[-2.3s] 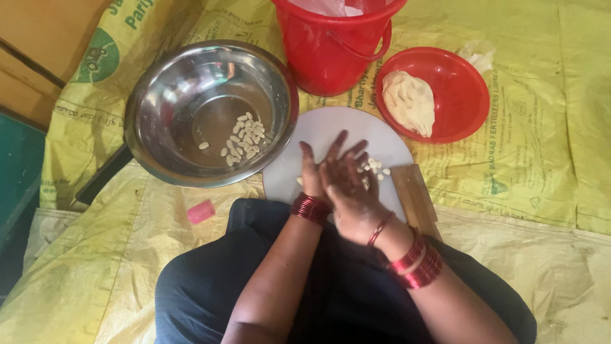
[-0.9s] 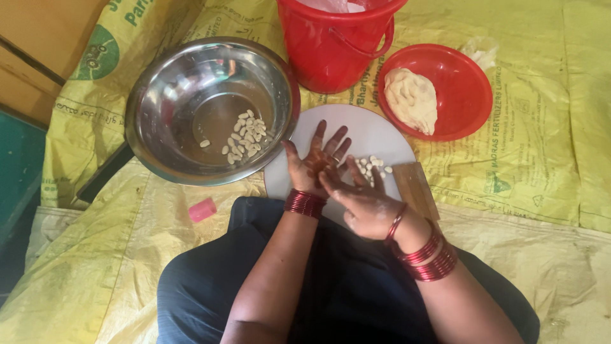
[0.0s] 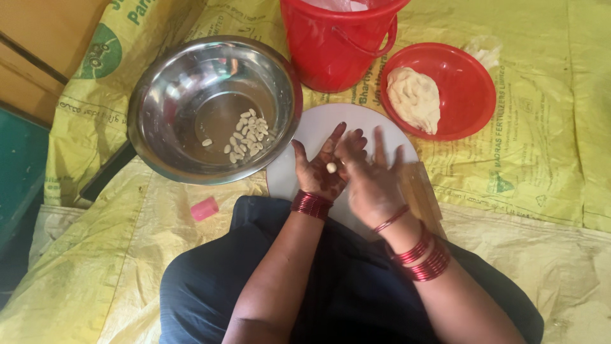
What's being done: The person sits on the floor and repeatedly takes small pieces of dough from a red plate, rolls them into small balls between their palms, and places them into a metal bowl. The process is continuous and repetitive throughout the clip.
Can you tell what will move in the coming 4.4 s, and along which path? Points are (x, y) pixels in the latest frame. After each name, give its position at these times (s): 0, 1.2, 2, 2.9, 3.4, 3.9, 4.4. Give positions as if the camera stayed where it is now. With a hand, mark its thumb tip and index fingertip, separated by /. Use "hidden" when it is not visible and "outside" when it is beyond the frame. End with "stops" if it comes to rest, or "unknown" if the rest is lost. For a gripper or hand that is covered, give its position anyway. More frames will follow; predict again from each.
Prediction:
small dough strip: (313, 181) (313, 181) (313, 181) (313, 181) (339, 184) hidden hidden
small dough ball: (331, 167) (307, 158) hidden (357, 169) hidden hidden hidden
left hand: (289, 141)/(344, 126) (261, 140)/(303, 120) (279, 133)/(332, 116) (326, 135)/(339, 131) (328, 185)/(332, 177) (337, 187)/(337, 178) (331, 186)/(336, 176)
right hand: (360, 175)/(342, 143) (351, 204)/(329, 183) (330, 212)/(319, 162) (358, 171)/(359, 164) (343, 190)/(349, 175) (336, 181)/(340, 180) (346, 180)/(340, 179)

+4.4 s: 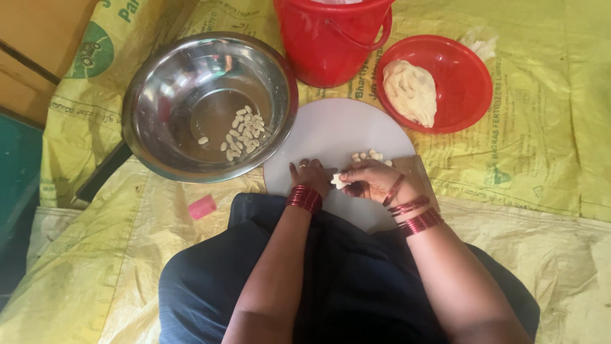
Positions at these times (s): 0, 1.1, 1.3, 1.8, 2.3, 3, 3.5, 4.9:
small dough ball: (338, 181) hidden hidden hidden hidden hidden hidden (336, 159)
left hand: (328, 183)/(332, 172) (306, 132)/(357, 124) (267, 134)/(310, 113) (272, 134)/(316, 113) (270, 133)/(315, 110) (284, 132)/(331, 111) (274, 131)/(321, 108) (280, 132)/(332, 110)
right hand: (342, 176)/(337, 175) (317, 183)/(335, 142) (300, 213)/(315, 171) (305, 217)/(325, 173) (312, 210)/(328, 164) (322, 215)/(322, 156) (327, 222)/(323, 168) (331, 192)/(339, 149)

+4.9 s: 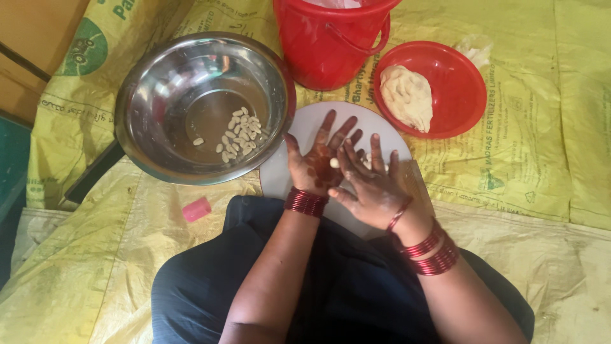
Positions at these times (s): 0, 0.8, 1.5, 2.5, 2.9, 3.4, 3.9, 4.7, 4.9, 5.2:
small dough strip: (313, 183) (313, 183) (313, 183) (313, 183) (313, 183) (335, 183) hidden hidden hidden hidden
small dough ball: (335, 162) (314, 159) (299, 157) hidden hidden hidden hidden hidden hidden hidden
left hand: (280, 135)/(332, 113) (293, 132)/(345, 120) (254, 137)/(291, 117) (264, 134)/(304, 112) (282, 136)/(306, 125) (322, 180)/(325, 165) (326, 180)/(331, 168) (298, 146)/(325, 138) (275, 140)/(321, 127) (288, 141)/(335, 131)
right hand: (330, 195)/(338, 152) (335, 175)/(328, 167) (339, 193)/(331, 178) (304, 198)/(318, 162) (335, 175)/(332, 168) (336, 188)/(336, 174) (331, 181)/(333, 180) (333, 189)/(317, 161) (326, 212)/(317, 175) (336, 202)/(328, 157)

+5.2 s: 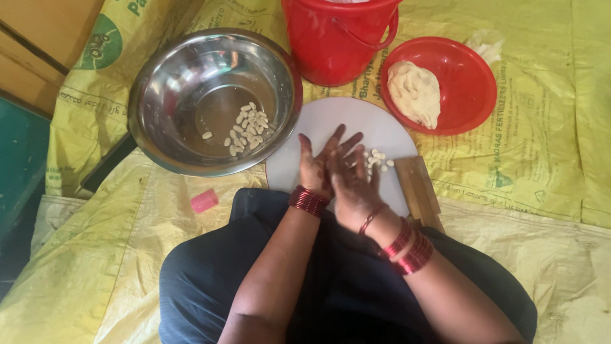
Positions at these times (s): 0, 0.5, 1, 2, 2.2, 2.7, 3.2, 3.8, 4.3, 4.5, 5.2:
small dough ball: (323, 171) (324, 168) (326, 166) (332, 171) (346, 165) (375, 154) hidden hidden hidden hidden hidden
small dough ball: hidden hidden hidden hidden hidden hidden hidden (337, 192) (333, 167) (330, 165) (318, 158)
left hand: (294, 135)/(341, 126) (287, 134)/(333, 121) (279, 135)/(321, 119) (292, 139)/(334, 125) (313, 128)/(331, 125) (324, 178)/(328, 164) (335, 178)/(327, 170) (330, 182)/(327, 173) (317, 131)/(358, 132) (292, 128)/(340, 116) (271, 128)/(319, 109)
right hand: (341, 196)/(333, 151) (338, 209)/(321, 162) (350, 202)/(331, 160) (334, 177)/(331, 164) (368, 155)/(374, 147) (377, 160)/(382, 156) (333, 183)/(338, 174) (341, 188)/(336, 189) (340, 172)/(354, 165) (328, 172)/(320, 161) (333, 207)/(323, 153)

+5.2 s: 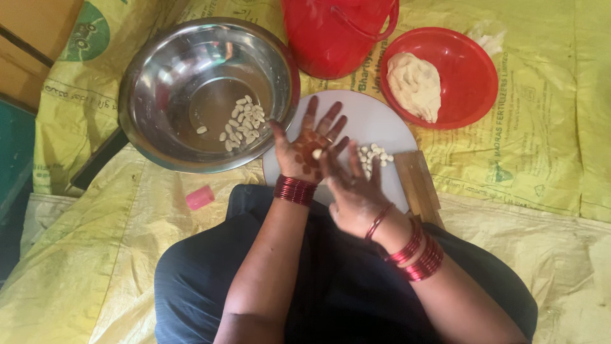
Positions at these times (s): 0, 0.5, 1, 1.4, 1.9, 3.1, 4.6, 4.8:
small dough ball: (317, 154) (334, 153) hidden hidden hidden hidden hidden hidden
left hand: (268, 123)/(318, 103) (295, 122)/(346, 109) (282, 123)/(336, 105) (288, 127)/(336, 109) (338, 161)/(325, 140) (348, 178)/(348, 154) (301, 127)/(349, 116) (275, 127)/(317, 109)
right hand: (332, 204)/(322, 148) (342, 194)/(340, 135) (337, 209)/(319, 159) (332, 175)/(322, 148) (397, 140)/(400, 139) (345, 166)/(349, 161) (348, 181)/(343, 133) (345, 205)/(324, 162)

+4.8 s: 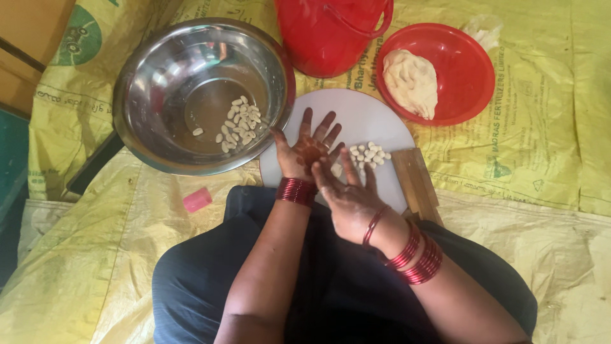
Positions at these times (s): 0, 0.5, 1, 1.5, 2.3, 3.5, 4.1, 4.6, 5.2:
small dough ball: hidden (321, 161) (333, 158) hidden hidden hidden (335, 159) (380, 154) hidden
left hand: (269, 128)/(312, 109) (272, 127)/(312, 108) (289, 126)/(333, 111) (288, 129)/(336, 112) (282, 129)/(329, 109) (285, 132)/(331, 112) (285, 129)/(322, 116) (334, 181)/(323, 163) (341, 175)/(332, 155)
right hand: (341, 206)/(320, 163) (347, 201)/(331, 155) (350, 190)/(338, 141) (342, 192)/(327, 142) (343, 197)/(315, 160) (344, 194)/(319, 153) (334, 165)/(333, 137) (380, 158)/(378, 151) (350, 163)/(347, 148)

